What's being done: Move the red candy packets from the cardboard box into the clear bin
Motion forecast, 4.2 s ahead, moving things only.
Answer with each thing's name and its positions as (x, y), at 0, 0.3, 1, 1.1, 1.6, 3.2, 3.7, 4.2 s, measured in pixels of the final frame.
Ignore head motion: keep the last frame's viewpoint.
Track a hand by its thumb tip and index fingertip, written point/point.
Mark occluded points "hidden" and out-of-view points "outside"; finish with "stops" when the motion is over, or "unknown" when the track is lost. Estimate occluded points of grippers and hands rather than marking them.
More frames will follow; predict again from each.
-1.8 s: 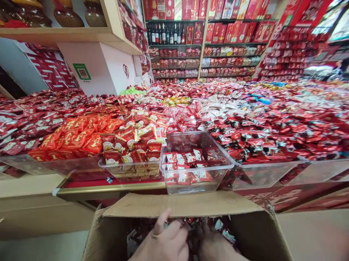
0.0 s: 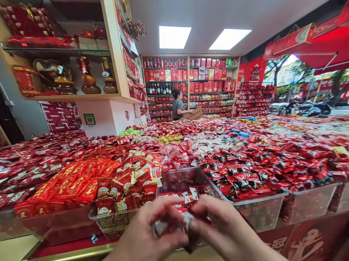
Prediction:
red and white candy packet: (188, 225) (182, 171) (178, 174) (175, 172) (182, 176) (169, 162) hidden hidden
red and white candy packet: hidden (164, 169) (164, 176) (163, 177) (161, 174) (160, 176) (160, 177) (161, 180)
right hand: (189, 227)/(187, 229) (184, 163)/(186, 167) (184, 181)/(180, 178) (180, 185)/(176, 181) (184, 173)/(185, 172) (165, 156)/(168, 167) unknown

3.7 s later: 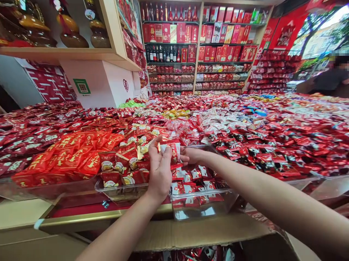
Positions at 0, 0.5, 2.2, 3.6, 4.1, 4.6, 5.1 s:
red and white candy packet: (171, 152) (172, 155) (196, 140) (193, 126) (179, 131) (176, 132) (178, 135)
left hand: (170, 147)/(162, 135) (170, 149)/(163, 137) (188, 147)/(196, 139) (196, 152)/(205, 145) (175, 141)/(178, 125) (178, 142)/(172, 124) (178, 145)/(179, 125)

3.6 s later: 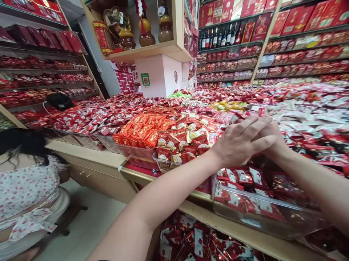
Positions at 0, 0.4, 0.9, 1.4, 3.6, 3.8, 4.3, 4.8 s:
red and white candy packet: (261, 113) (239, 116) (235, 118) (238, 121) hidden hidden hidden hidden
left hand: (259, 144)/(274, 139) (232, 127)/(245, 107) (235, 129)/(238, 105) (235, 132)/(247, 107) (252, 200)/(251, 190) (253, 198)/(244, 193) (252, 198)/(250, 191) (256, 201)/(238, 194)
right hand: (233, 132)/(225, 126) (246, 115)/(242, 121) (242, 114)/(243, 110) (230, 122)/(228, 114) unknown

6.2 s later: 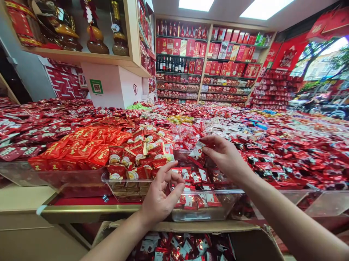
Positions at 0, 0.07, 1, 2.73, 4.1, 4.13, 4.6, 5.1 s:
left hand: (181, 184)/(177, 163) (181, 184)/(178, 165) (181, 188)/(188, 177) (181, 200)/(189, 187) (191, 168)/(189, 169) (191, 168)/(190, 168) (194, 171)/(192, 155) (194, 168)/(200, 180)
right hand: (199, 151)/(197, 145) (198, 152)/(195, 148) (195, 180)/(191, 172) outside (200, 174)/(200, 170) (200, 176)/(200, 170) (206, 168)/(205, 158) (203, 176)/(203, 160)

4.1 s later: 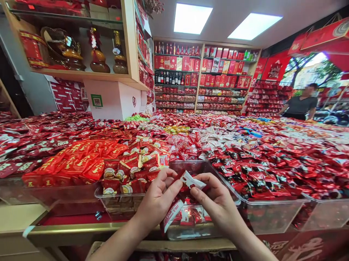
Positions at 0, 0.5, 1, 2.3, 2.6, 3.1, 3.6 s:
red and white candy packet: (190, 183) (191, 177) (190, 181) (211, 148) (184, 169) hidden hidden
red and white candy packet: (172, 215) (172, 216) (174, 216) (176, 212) (170, 209) (168, 215) (167, 215)
left hand: (184, 182)/(183, 181) (187, 185)/(186, 168) (186, 181)/(193, 194) (179, 179)/(188, 188) (168, 177)/(179, 186) (167, 181)/(178, 191) (168, 189)/(179, 191)
right hand: (192, 189)/(193, 184) (198, 181)/(197, 171) (195, 189)/(196, 173) (210, 155)/(215, 151) (195, 171)/(192, 167) (167, 178)/(169, 180) (172, 177)/(173, 176)

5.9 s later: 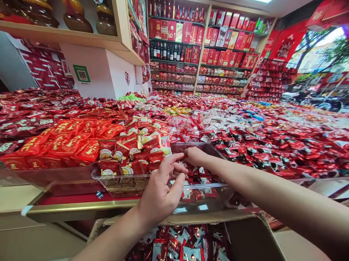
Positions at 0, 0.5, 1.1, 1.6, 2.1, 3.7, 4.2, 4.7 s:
right hand: (182, 160)/(184, 159) (189, 159)/(190, 157) (185, 167)/(189, 164) (186, 166)/(184, 162) (187, 171)/(183, 166) unknown

